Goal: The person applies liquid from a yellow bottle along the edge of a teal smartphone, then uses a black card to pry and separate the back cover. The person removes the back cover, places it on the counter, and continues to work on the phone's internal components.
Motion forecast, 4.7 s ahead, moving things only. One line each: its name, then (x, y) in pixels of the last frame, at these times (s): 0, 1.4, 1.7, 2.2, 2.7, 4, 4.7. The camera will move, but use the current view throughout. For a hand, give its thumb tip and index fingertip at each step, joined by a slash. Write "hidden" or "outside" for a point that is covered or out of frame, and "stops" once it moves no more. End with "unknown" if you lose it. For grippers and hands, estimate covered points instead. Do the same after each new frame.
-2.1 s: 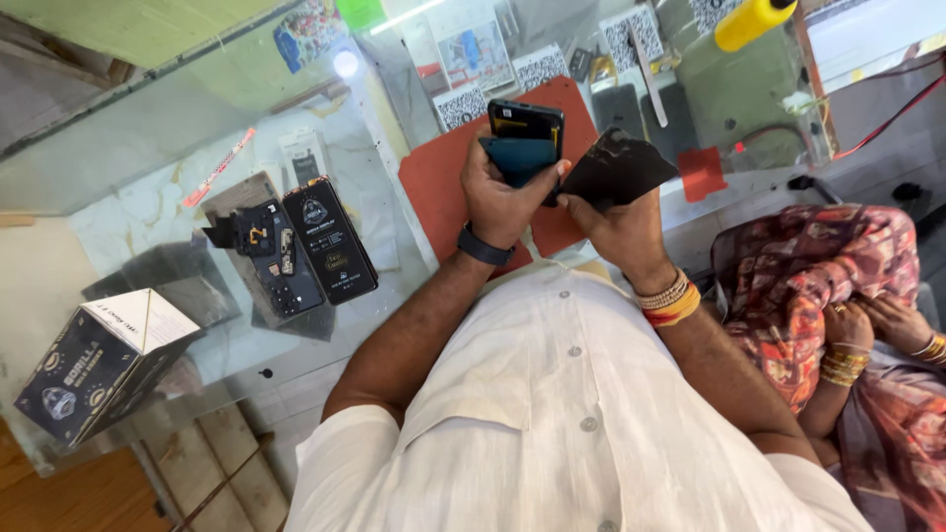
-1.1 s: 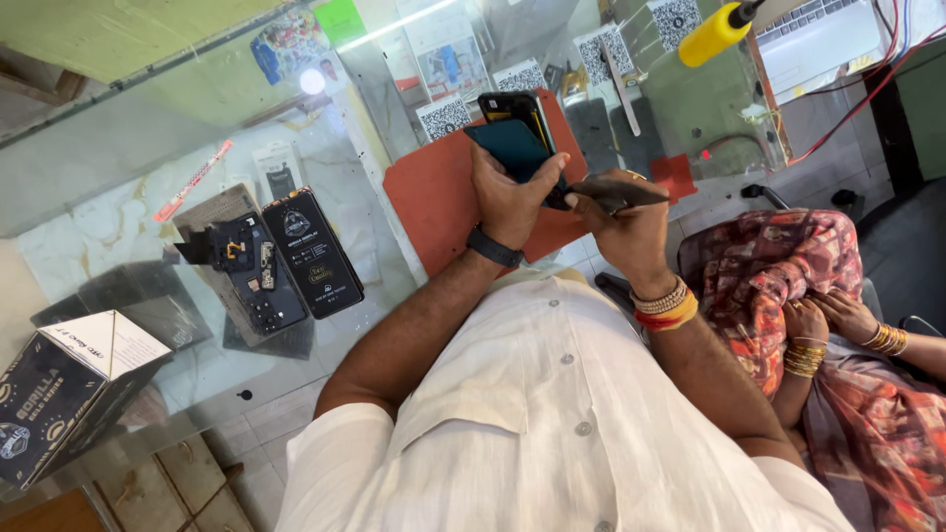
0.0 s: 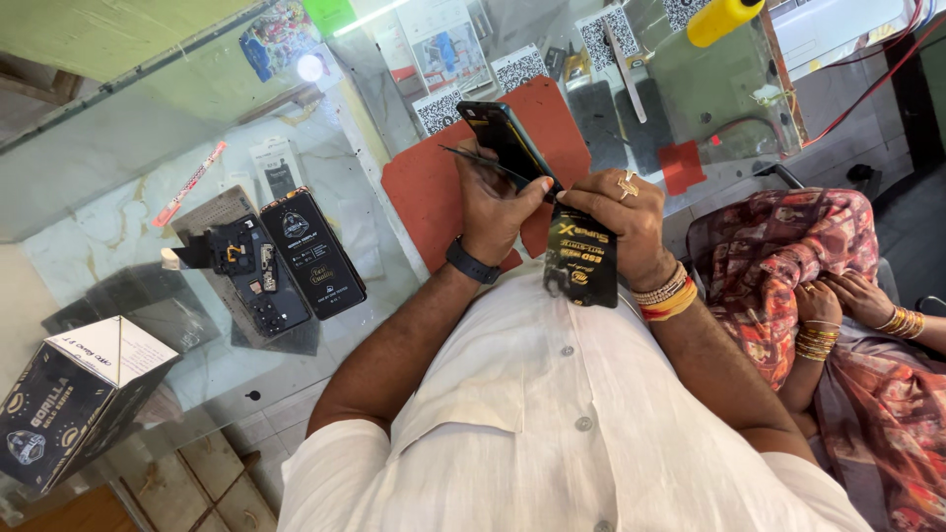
smartphone body with yellow-edged battery: (510, 143) (522, 148) (558, 165) (579, 176) (565, 170) (567, 187) (574, 198)
teal phone back cover: (488, 163) (503, 168) (540, 187) (570, 201) (553, 182) (556, 189) (563, 197)
black pry card: (582, 254) (611, 185) (615, 226) (683, 175) (660, 204) (650, 196) (654, 171)
left hand: (543, 182)/(498, 150) (560, 182)/(511, 153) (583, 199)/(537, 165) (574, 199)/(582, 188) (560, 184)/(487, 128) (587, 216)/(534, 114) (592, 215)/(554, 132)
right hand: (565, 219)/(565, 193) (575, 211)/(579, 199) (590, 226)/(592, 215) (623, 199)/(629, 188) (604, 198)/(609, 187) (598, 196)/(602, 189) (593, 184)/(597, 186)

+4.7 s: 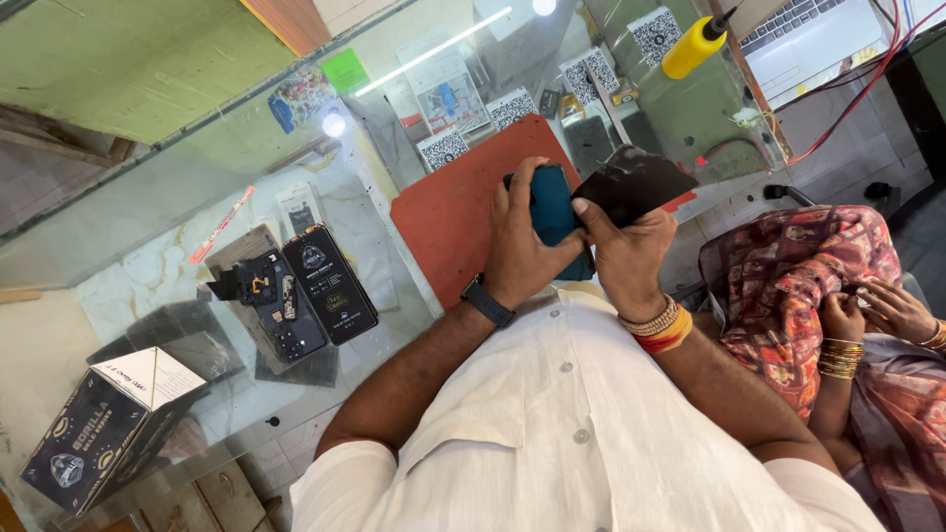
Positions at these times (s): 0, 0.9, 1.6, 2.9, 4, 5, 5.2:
smartphone body with yellow-edged battery: (562, 216) (552, 224) (545, 236) (532, 221) (524, 213) (531, 216) (533, 216)
teal phone back cover: (551, 216) (533, 227) (528, 237) (531, 220) (526, 210) (532, 212) (534, 212)
black pry card: (633, 186) (647, 160) (605, 198) (610, 171) (612, 162) (596, 155) (593, 151)
left hand: (581, 232)/(537, 157) (551, 228)/(531, 156) (540, 240)/(525, 171) (558, 228)/(521, 156) (542, 230)/(500, 151) (543, 235)/(509, 158) (543, 235)/(511, 160)
right hand: (578, 202)/(581, 203) (583, 193)/(587, 189) (553, 214)/(558, 207) (547, 179)/(554, 181) (563, 191)/(572, 173) (561, 183)/(564, 169) (559, 183)/(561, 163)

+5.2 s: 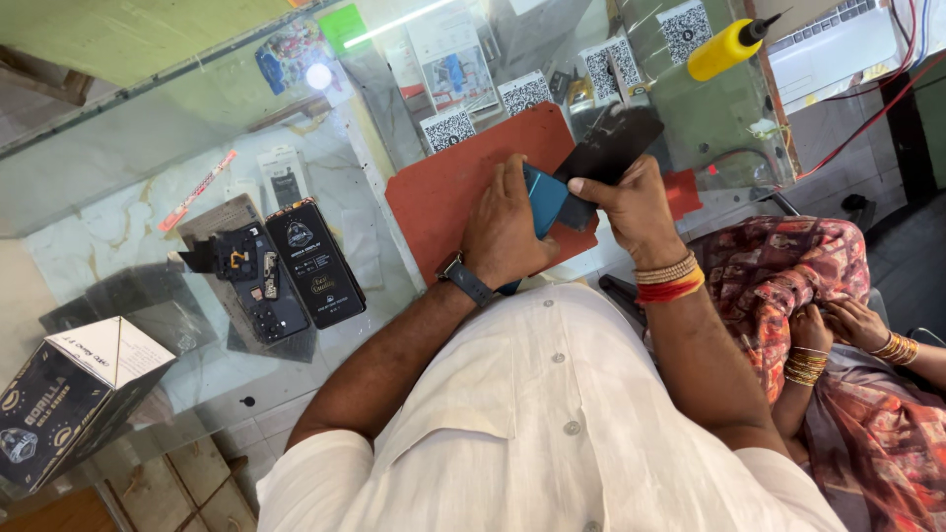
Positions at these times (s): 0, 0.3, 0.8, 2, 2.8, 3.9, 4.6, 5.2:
smartphone body with yellow-edged battery: (537, 216) (535, 213) (541, 212) (521, 236) (524, 242) (531, 237) (526, 224) (496, 220)
teal phone back cover: (538, 211) (538, 209) (544, 208) (526, 240) (527, 247) (534, 243) (532, 227) (500, 227)
black pry card: (608, 157) (595, 150) (577, 129) (626, 163) (615, 176) (614, 165) (631, 140) (600, 145)
left hand: (545, 236)/(519, 155) (545, 234)/(518, 153) (547, 234)/(523, 154) (514, 170)/(566, 200) (528, 181)/(576, 206) (524, 167)/(572, 176) (504, 141)/(565, 157) (444, 153)/(525, 164)
right hand: (568, 186)/(573, 165) (564, 183)/(568, 160) (558, 174)/(557, 165) (576, 191)/(578, 184) (570, 203)/(571, 191) (573, 184)/(575, 176) (579, 169)/(583, 155) (572, 163)/(619, 108)

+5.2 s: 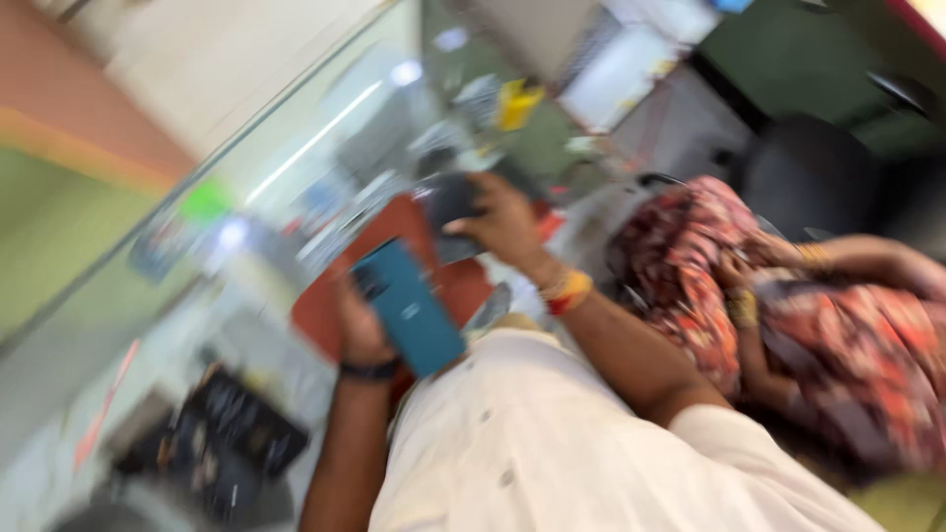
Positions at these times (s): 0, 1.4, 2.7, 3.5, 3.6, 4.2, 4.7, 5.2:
smartphone body with yellow-edged battery: (404, 303) (428, 291) (439, 282) (394, 292) (387, 306) (399, 326) (358, 332) (405, 265)
teal phone back cover: (409, 307) (435, 293) (455, 290) (511, 216) (482, 212) (425, 193) (427, 198) (426, 213)
black pry card: (470, 204) (453, 179) stops
left hand: (332, 267)/(407, 246) (354, 238)/(410, 221) (362, 257)/(416, 236) (279, 301)/(354, 262) (270, 313)/(351, 277) (280, 350)/(369, 305) (288, 359)/(324, 324) (386, 269)/(328, 269)
right hand: (447, 229)/(465, 172) (406, 270)/(401, 269) (394, 260)/(400, 259) (448, 269)/(455, 259) (432, 262)/(426, 262) (422, 265)/(423, 278) (464, 261)/(457, 262) (472, 285)/(468, 285)

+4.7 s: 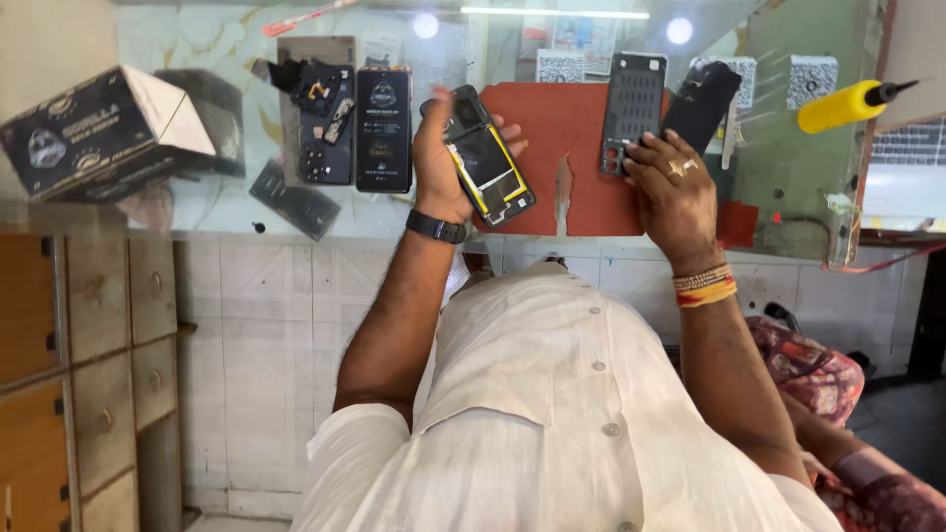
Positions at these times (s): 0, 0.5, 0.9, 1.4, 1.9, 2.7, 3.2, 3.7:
smartphone body with yellow-edged battery: (479, 155) (563, 145) (527, 158) (527, 158) (527, 158) (527, 158) (527, 158) (498, 158)
teal phone back cover: (634, 114) (619, 126) (630, 122) (596, 135) stops
small black screwdriver: hidden hidden hidden hidden hidden hidden (583, 278) (599, 303)
left hand: (444, 93)/(487, 102) (571, 113)/(536, 62) (526, 196)/(524, 190) (475, 321)/(468, 319) (389, 367)/(383, 364) (507, 247)/(490, 234) (503, 222)/(542, 111) (476, 190)/(482, 85)
right hand: (632, 173)/(628, 167) (614, 199)/(613, 194) (648, 193)/(651, 183) (600, 304)/(617, 334) (591, 224)/(593, 226) (597, 166)/(612, 162) (582, 274)/(593, 274) (602, 297)/(606, 297)

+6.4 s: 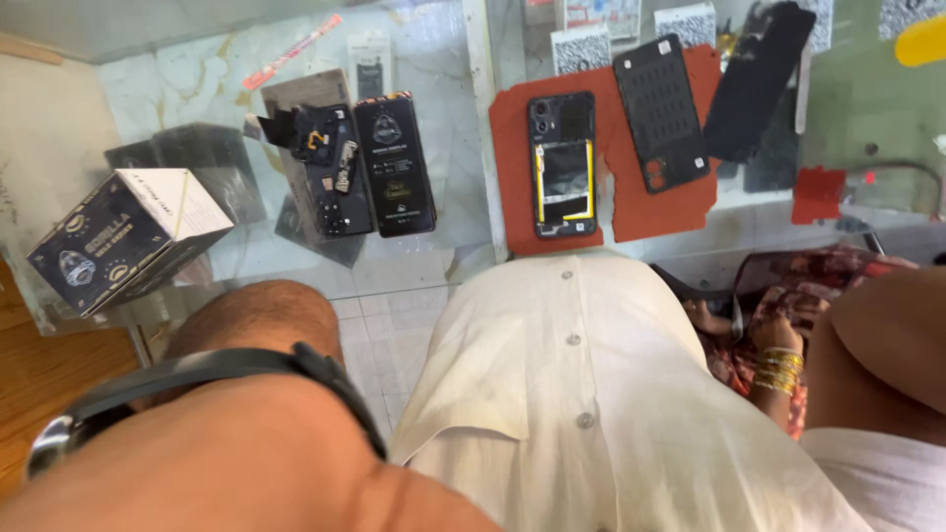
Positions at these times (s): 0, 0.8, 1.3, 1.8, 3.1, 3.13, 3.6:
small black screwdriver: hidden (673, 122) (602, 128) (585, 126) (574, 115) (571, 115) (575, 124)
left hand: (413, 487)/(328, 455) (522, 205)/(501, 201) (530, 189)/(516, 179) (525, 184)/(509, 173) (534, 246)/(523, 238) (534, 247)/(522, 239) (475, 303)/(457, 307)

